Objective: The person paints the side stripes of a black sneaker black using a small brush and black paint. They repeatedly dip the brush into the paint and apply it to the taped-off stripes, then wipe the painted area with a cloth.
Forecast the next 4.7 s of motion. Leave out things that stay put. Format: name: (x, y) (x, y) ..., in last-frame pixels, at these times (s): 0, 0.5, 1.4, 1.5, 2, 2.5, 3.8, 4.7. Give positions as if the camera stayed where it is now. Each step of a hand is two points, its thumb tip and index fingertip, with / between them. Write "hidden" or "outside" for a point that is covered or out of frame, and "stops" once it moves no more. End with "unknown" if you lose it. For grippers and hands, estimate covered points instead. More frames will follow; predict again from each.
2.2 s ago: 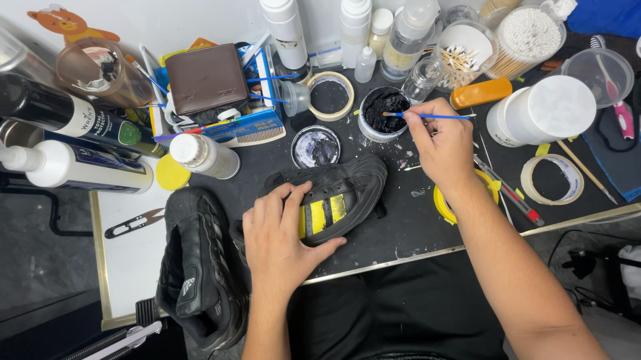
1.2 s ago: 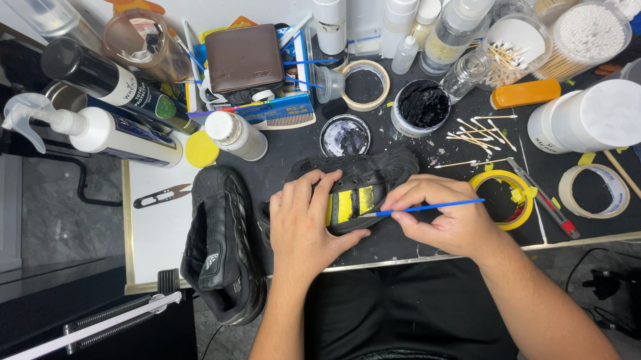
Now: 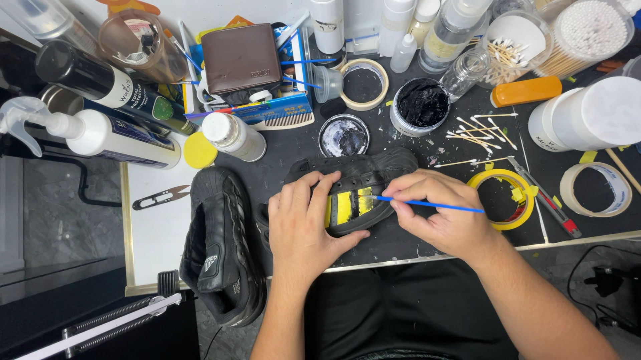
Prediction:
small blue paintbrush: (425, 204) (424, 201) (425, 205) (420, 209) (426, 205) (424, 210) (405, 201) (403, 202)
left hand: (364, 238)/(335, 175) (365, 239)/(337, 177) (364, 238)/(335, 176) (365, 239)/(336, 177) (365, 240)/(336, 177) (364, 241)/(335, 177) (346, 234)/(321, 174) (352, 239)/(325, 179)
right hand: (393, 206)/(399, 199) (393, 203)/(401, 197) (396, 209)/(400, 201) (395, 214)/(397, 204) (398, 211)/(403, 204) (394, 213)/(399, 205) (381, 203)/(386, 198) (378, 202)/(384, 199)

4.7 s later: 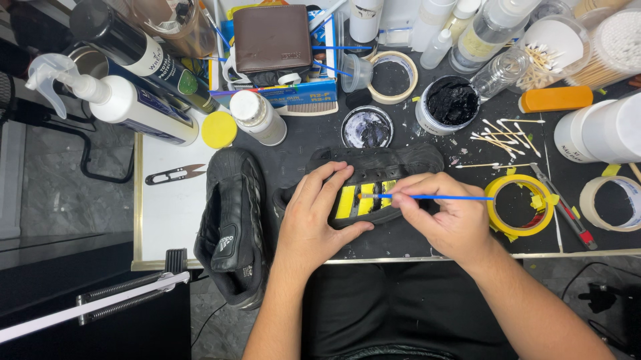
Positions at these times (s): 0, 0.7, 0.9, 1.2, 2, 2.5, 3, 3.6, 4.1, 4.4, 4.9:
small blue paintbrush: (427, 197) (430, 183) (427, 187) (430, 184) (495, 165) (497, 111) (458, 198) (425, 204) (422, 206) (422, 209) (425, 197)
right hand: (401, 195)/(407, 192) (408, 187)/(411, 183) (406, 188)/(409, 185) (405, 187)/(409, 184) (467, 163)/(476, 160) (480, 108)/(483, 104) (430, 197)/(440, 190) (394, 205)/(401, 200) (390, 207)/(400, 202) (389, 212)/(397, 206) (393, 198)/(402, 195)

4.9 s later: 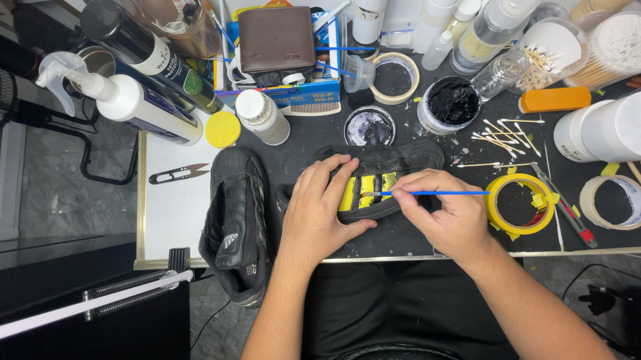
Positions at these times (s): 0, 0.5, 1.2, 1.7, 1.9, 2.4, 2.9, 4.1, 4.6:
small blue paintbrush: (426, 194) (419, 200) (431, 194) (424, 203) (412, 213) (407, 211) (408, 220) (422, 213) (424, 211)
right hand: (395, 195)/(403, 192) (393, 202)/(398, 196) (398, 197)/(406, 192) (391, 203)/(401, 196) (385, 209)/(393, 203) (387, 216)/(393, 206) (384, 218)/(392, 210) (392, 218)/(401, 212) (395, 212)/(405, 207)

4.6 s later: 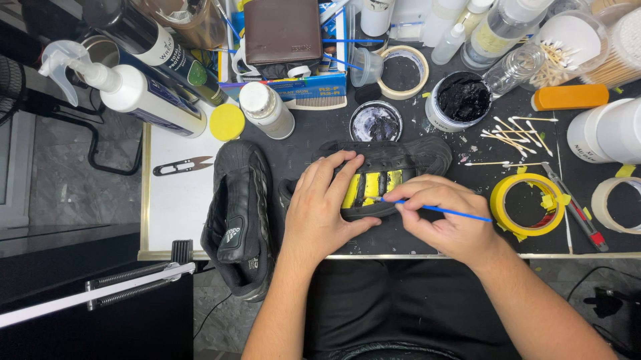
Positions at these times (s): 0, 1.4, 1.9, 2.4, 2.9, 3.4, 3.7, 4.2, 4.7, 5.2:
small blue paintbrush: (430, 208) (446, 193) (436, 197) (454, 188) (503, 176) (486, 162) stops
small black sponge cloth: hidden hidden hidden hidden (438, 196) (433, 194) (447, 191) (397, 219) (391, 205) (407, 169)
right hand: (400, 208)/(410, 204) (416, 194)/(430, 187) (410, 200)/(421, 192) (428, 191)/(441, 181) (520, 190)/(506, 174) (426, 206)/(429, 185) (445, 208)/(452, 190) (399, 231)/(400, 211) (397, 211)/(393, 192) (397, 180)/(413, 177)

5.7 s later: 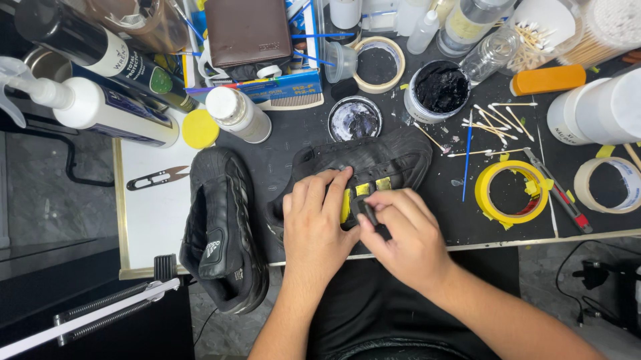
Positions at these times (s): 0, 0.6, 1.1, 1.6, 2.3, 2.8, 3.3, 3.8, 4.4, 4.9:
small black sponge cloth: (365, 209) (368, 188) (356, 227) (370, 213) (372, 214) (353, 224) (371, 191) (371, 186) (374, 185) (394, 176)
left hand: (367, 220)/(348, 166) (354, 235)/(340, 167) (351, 238)/(346, 163) (338, 195)/(339, 165) (341, 171)/(340, 164) (342, 167)/(338, 164) (329, 169)/(335, 161) (363, 239)/(320, 164) (351, 228)/(316, 167) (351, 228)/(318, 170)
right hand: (367, 209)/(380, 212) (364, 201)/(379, 206) (360, 231)/(370, 226) (371, 224)/(378, 217) (373, 217)/(382, 206) (366, 219)/(359, 216) (374, 192)/(375, 182) (371, 190)/(376, 177) (375, 198)/(385, 186) (394, 182)/(407, 171)

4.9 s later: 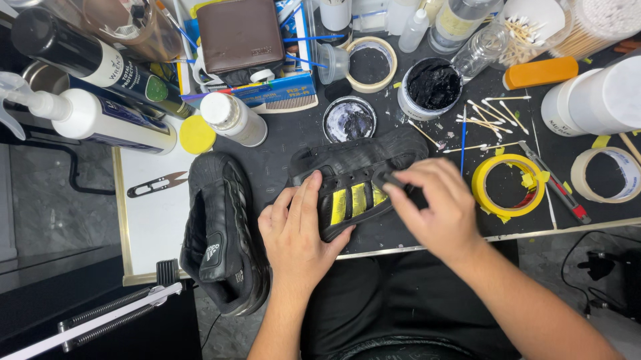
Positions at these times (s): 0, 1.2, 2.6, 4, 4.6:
black sneaker with yellow-taped stripes: (347, 188) (347, 188) (349, 190) (368, 197) (373, 247)
small black sponge cloth: (389, 179) (402, 173) (398, 200) (456, 207) (470, 192)
left hand: (349, 231)/(314, 175) (349, 230)/(315, 177) (376, 229)/(359, 173) (358, 217)/(359, 200) outside/(455, 347)
right hand: (390, 185)/(401, 174) (399, 180)/(408, 168) (402, 210)/(398, 192) (450, 210)/(466, 204) (465, 196)/(481, 188)

